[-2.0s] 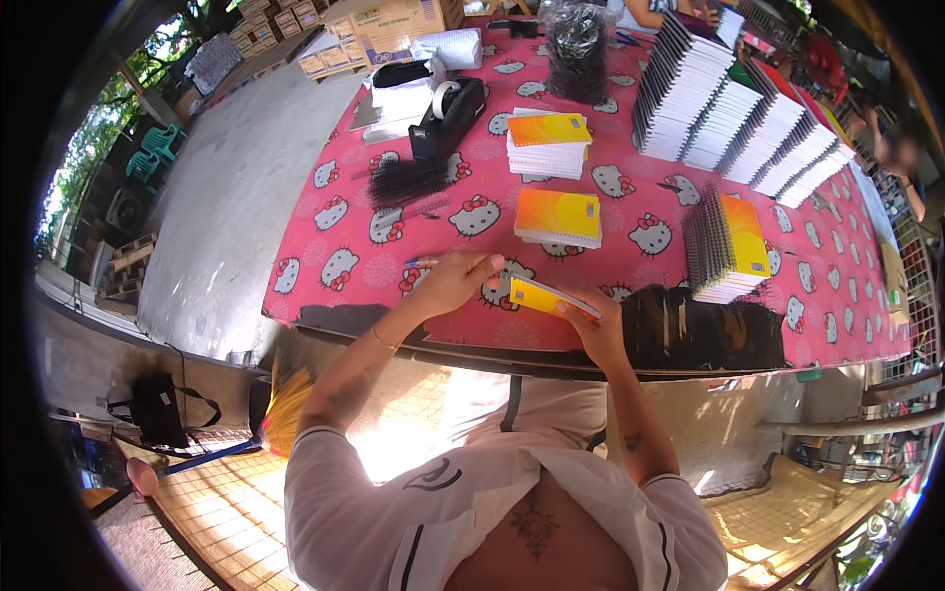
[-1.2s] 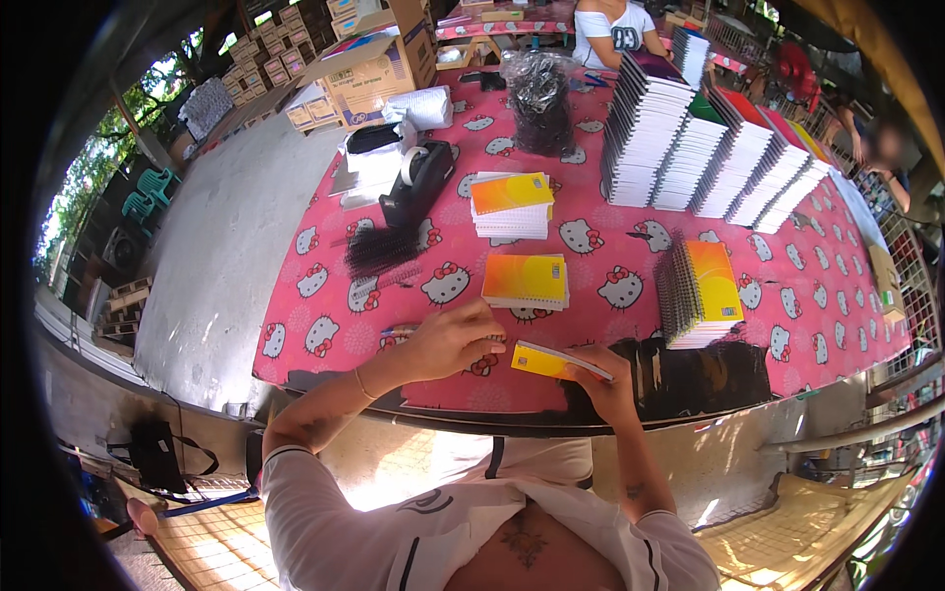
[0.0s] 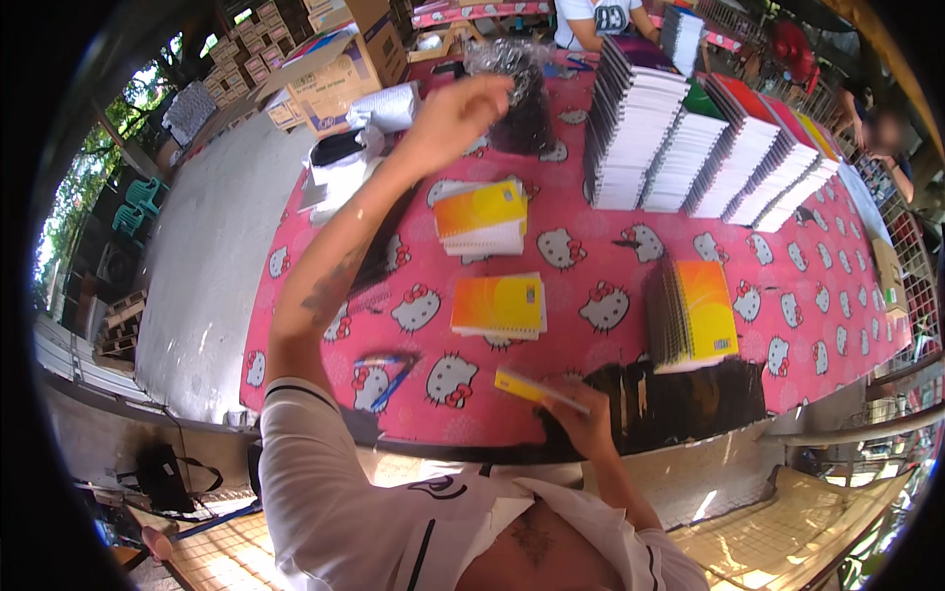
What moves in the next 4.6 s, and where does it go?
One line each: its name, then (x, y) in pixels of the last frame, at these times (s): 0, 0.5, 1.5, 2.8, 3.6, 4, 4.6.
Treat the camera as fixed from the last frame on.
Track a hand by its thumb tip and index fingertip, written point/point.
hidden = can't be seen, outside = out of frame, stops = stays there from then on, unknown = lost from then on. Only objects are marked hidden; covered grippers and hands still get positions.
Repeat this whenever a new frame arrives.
yellow-orange notebook: (537, 392) (528, 376) (499, 400) (521, 385) (514, 387) (499, 389) (502, 403)
black spiral coil: hidden hidden hidden (409, 338) (450, 376) (453, 373) (460, 381)
left hand: (493, 116)/(508, 86) (498, 381)/(488, 348) (470, 401)/(464, 367) (428, 340)/(432, 324) (458, 378)/(461, 361) (462, 383)/(466, 359) (474, 391)/(472, 382)
right hand: (546, 403)/(547, 390) (537, 386)/(537, 369) (518, 405)/(529, 373) (533, 396)/(527, 374) (529, 396)/(521, 379) (517, 395)/(508, 375) (518, 406)/(508, 383)

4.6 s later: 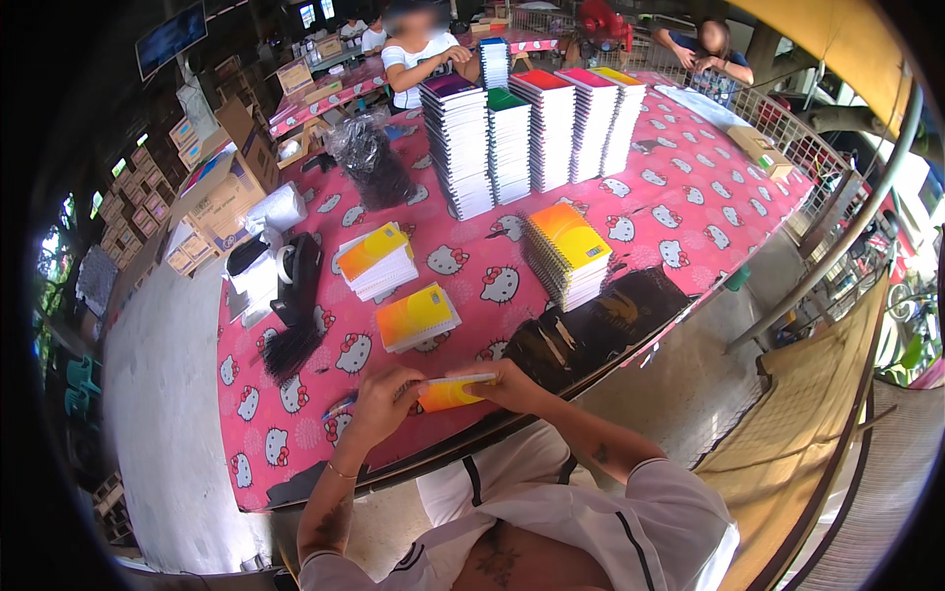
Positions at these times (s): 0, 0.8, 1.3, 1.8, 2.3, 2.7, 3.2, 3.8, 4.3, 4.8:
yellow-orange notebook: (452, 392) (453, 391) (448, 390) (454, 398) (452, 392) (452, 392) (455, 386) (452, 388) (454, 366) (447, 353)
blue-handled pliers: (341, 406) (341, 406) (341, 406) (341, 406) (341, 406) (341, 406) (341, 406) (341, 406) (360, 404) (419, 415)
black spiral coil: (409, 386) (408, 390) (411, 378) (424, 386) (426, 389) (426, 387) (426, 384) (419, 387) (433, 362) (407, 342)
left hand: (423, 388)/(419, 382) (427, 396)/(421, 386) (429, 385)/(401, 352) (440, 389)/(407, 351) (429, 394)/(429, 385) (431, 391)/(428, 385) (437, 392)/(434, 381) (427, 399)/(416, 357) (363, 406)/(344, 383) (433, 419)/(410, 389)

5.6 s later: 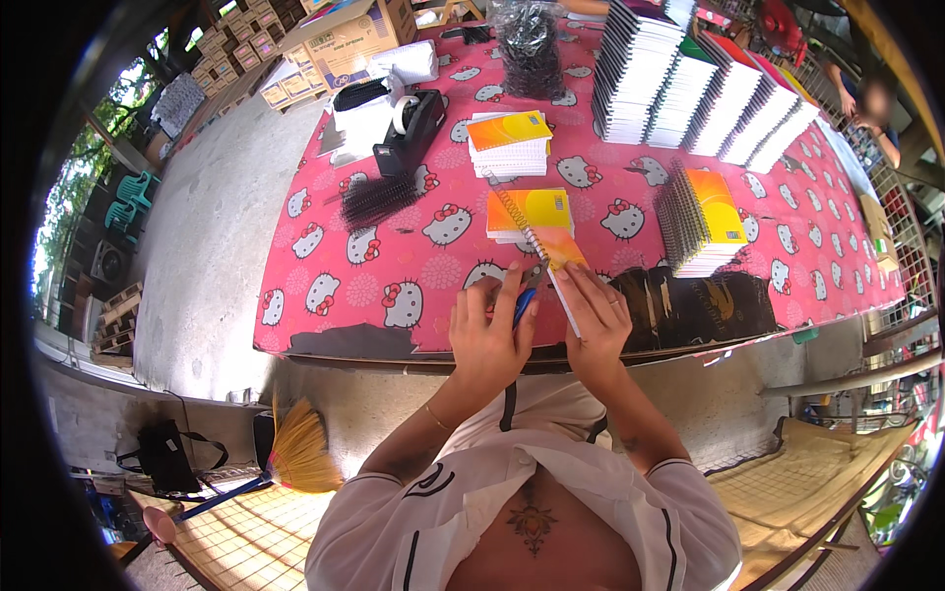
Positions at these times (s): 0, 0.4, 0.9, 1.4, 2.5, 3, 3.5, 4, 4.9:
yellow-orange notebook: (561, 260) (555, 265) (548, 290) (550, 291) (550, 293) (552, 294) (552, 294) (542, 311) (519, 312)
blue-handled pliers: (524, 295) (518, 297) (420, 286) stops
black spiral coil: (521, 225) (516, 232) (521, 269) (525, 277) (533, 281) (546, 280) (548, 284) (541, 305) (526, 304)
left hand: (529, 305)/(516, 268) (527, 311)/(518, 273) (513, 265)/(505, 229) (519, 285)/(527, 261) (535, 290)/(533, 277) (549, 317)/(534, 270) (557, 315)/(533, 255) (556, 334)/(528, 272) (552, 342)/(545, 298)
right hand: (573, 301)/(562, 271) (568, 302)/(558, 271) (557, 297)/(549, 279) (552, 297)/(545, 279) (551, 302)/(541, 282) (549, 302)/(541, 280) (544, 304)/(537, 286) (533, 322)/(524, 304) (528, 327)/(528, 310)

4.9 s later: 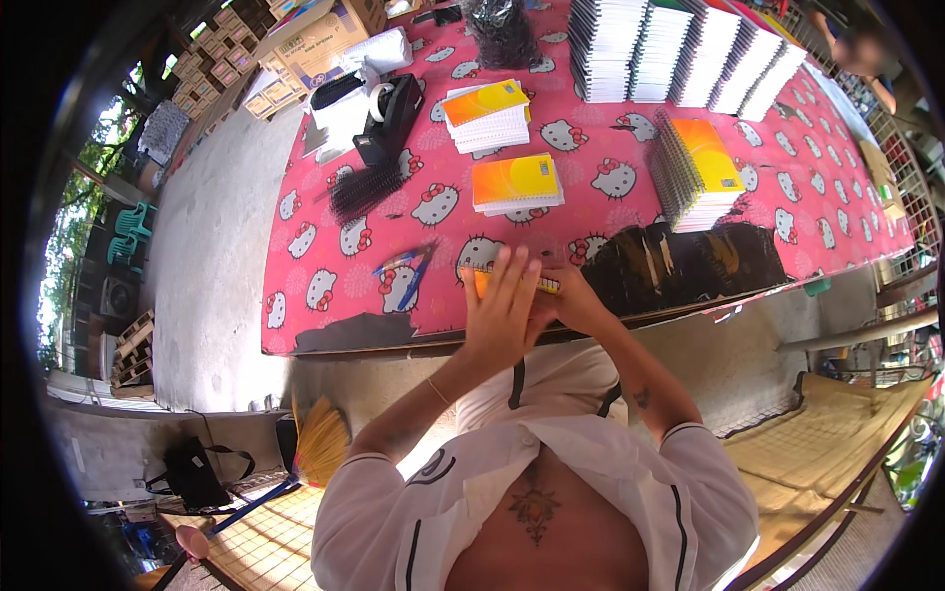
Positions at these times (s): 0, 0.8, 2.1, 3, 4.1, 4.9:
yellow-orange notebook: (517, 284) (532, 305) (705, 154) stops
yellow-orange notebook: (514, 179) (514, 179) (514, 179) (517, 176) (517, 176) (540, 259)
black spiral coil: (520, 275) (536, 286) (682, 161) hidden hidden hidden
left hand: (550, 311)/(538, 267) (538, 293)/(538, 282) (701, 117)/(700, 98) (518, 202)/(518, 187) (510, 185)/(516, 167) (383, 190)/(375, 174)
right hand: (526, 299)/(524, 281) (552, 282)/(553, 275) (725, 158)/(737, 146) (553, 228)/(564, 196) (554, 193)/(568, 150) (558, 262)/(553, 251)

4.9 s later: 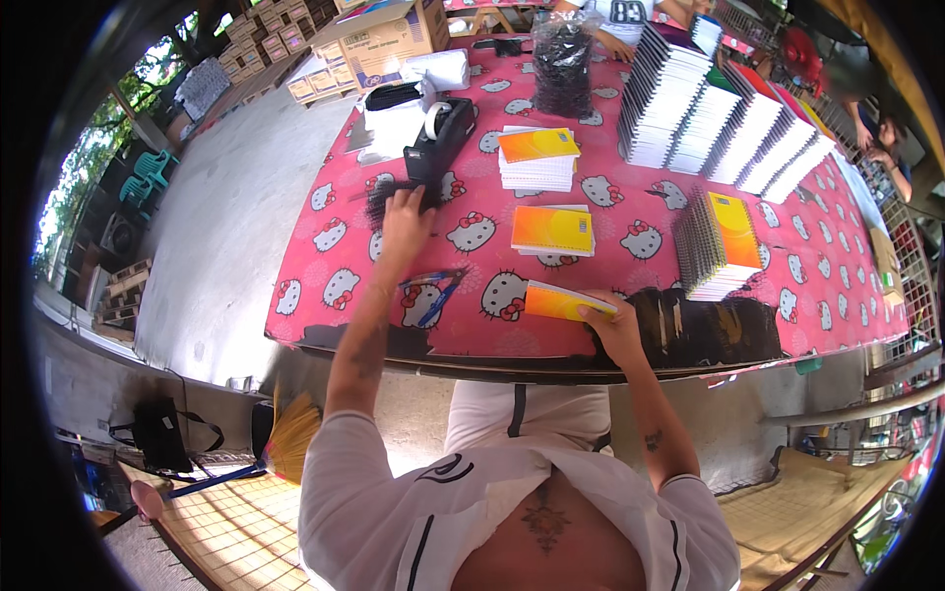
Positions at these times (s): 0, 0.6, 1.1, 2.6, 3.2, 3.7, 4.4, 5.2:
yellow-orange notebook: (567, 303) (570, 297) (569, 301) (569, 320) (556, 310) (549, 304) (566, 312) (576, 322)
black spiral coil: (402, 199) (515, 278) (515, 282) (563, 298) (564, 300) (551, 289) (577, 306) (586, 306)
left hand: (427, 206)/(422, 188) (515, 284)/(521, 271) (514, 284)/(516, 269) (566, 320)/(550, 263) (569, 356)/(558, 302) (575, 362)/(570, 308) (577, 313)/(578, 295) (569, 317)/(580, 302)
right hand: (580, 309)/(577, 298) (583, 302)/(578, 287) (583, 305)/(576, 293) (565, 319)/(561, 301) (562, 317)/(559, 295) (566, 313)/(559, 296) (558, 322)/(560, 306) (595, 308)/(599, 301)

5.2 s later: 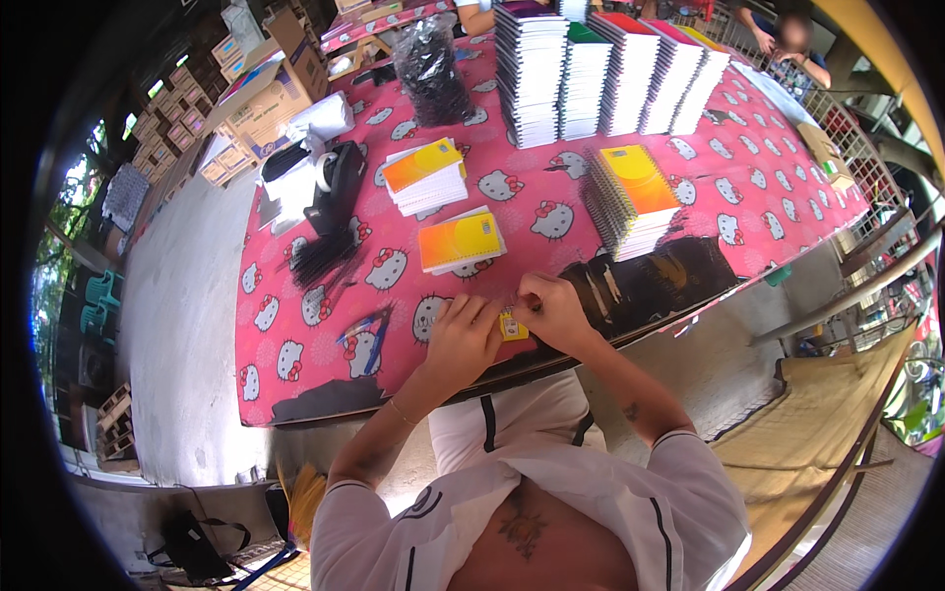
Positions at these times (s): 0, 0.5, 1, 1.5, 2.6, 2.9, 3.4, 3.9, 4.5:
yellow-orange notebook: (502, 325) (646, 171) (638, 176) stops
yellow-orange notebook: (459, 239) (459, 239) (459, 239) (463, 242) (486, 301) (486, 301) (481, 310) (491, 308) (488, 316)
black spiral coil: (505, 307) (623, 178) (615, 184) stops
black spiral coil: hidden hidden hidden hidden (341, 254) (434, 302) (444, 303) (452, 299) (465, 298)
left hand: (495, 322)/(500, 305) (620, 194)/(634, 189) (521, 228)/(525, 213) (463, 248)/(463, 237) (361, 261)/(355, 250) (436, 310)/(433, 294) (452, 311)/(450, 291) (489, 345)/(459, 299) (484, 306)/(445, 255)
right hand: (520, 303)/(521, 296) (685, 171)/(662, 175) (703, 200)/(710, 178) (513, 262)/(516, 222) (510, 302)/(503, 290) (509, 302)/(500, 288) (510, 306)/(499, 295) (509, 305)/(500, 289) (497, 313)/(488, 296)

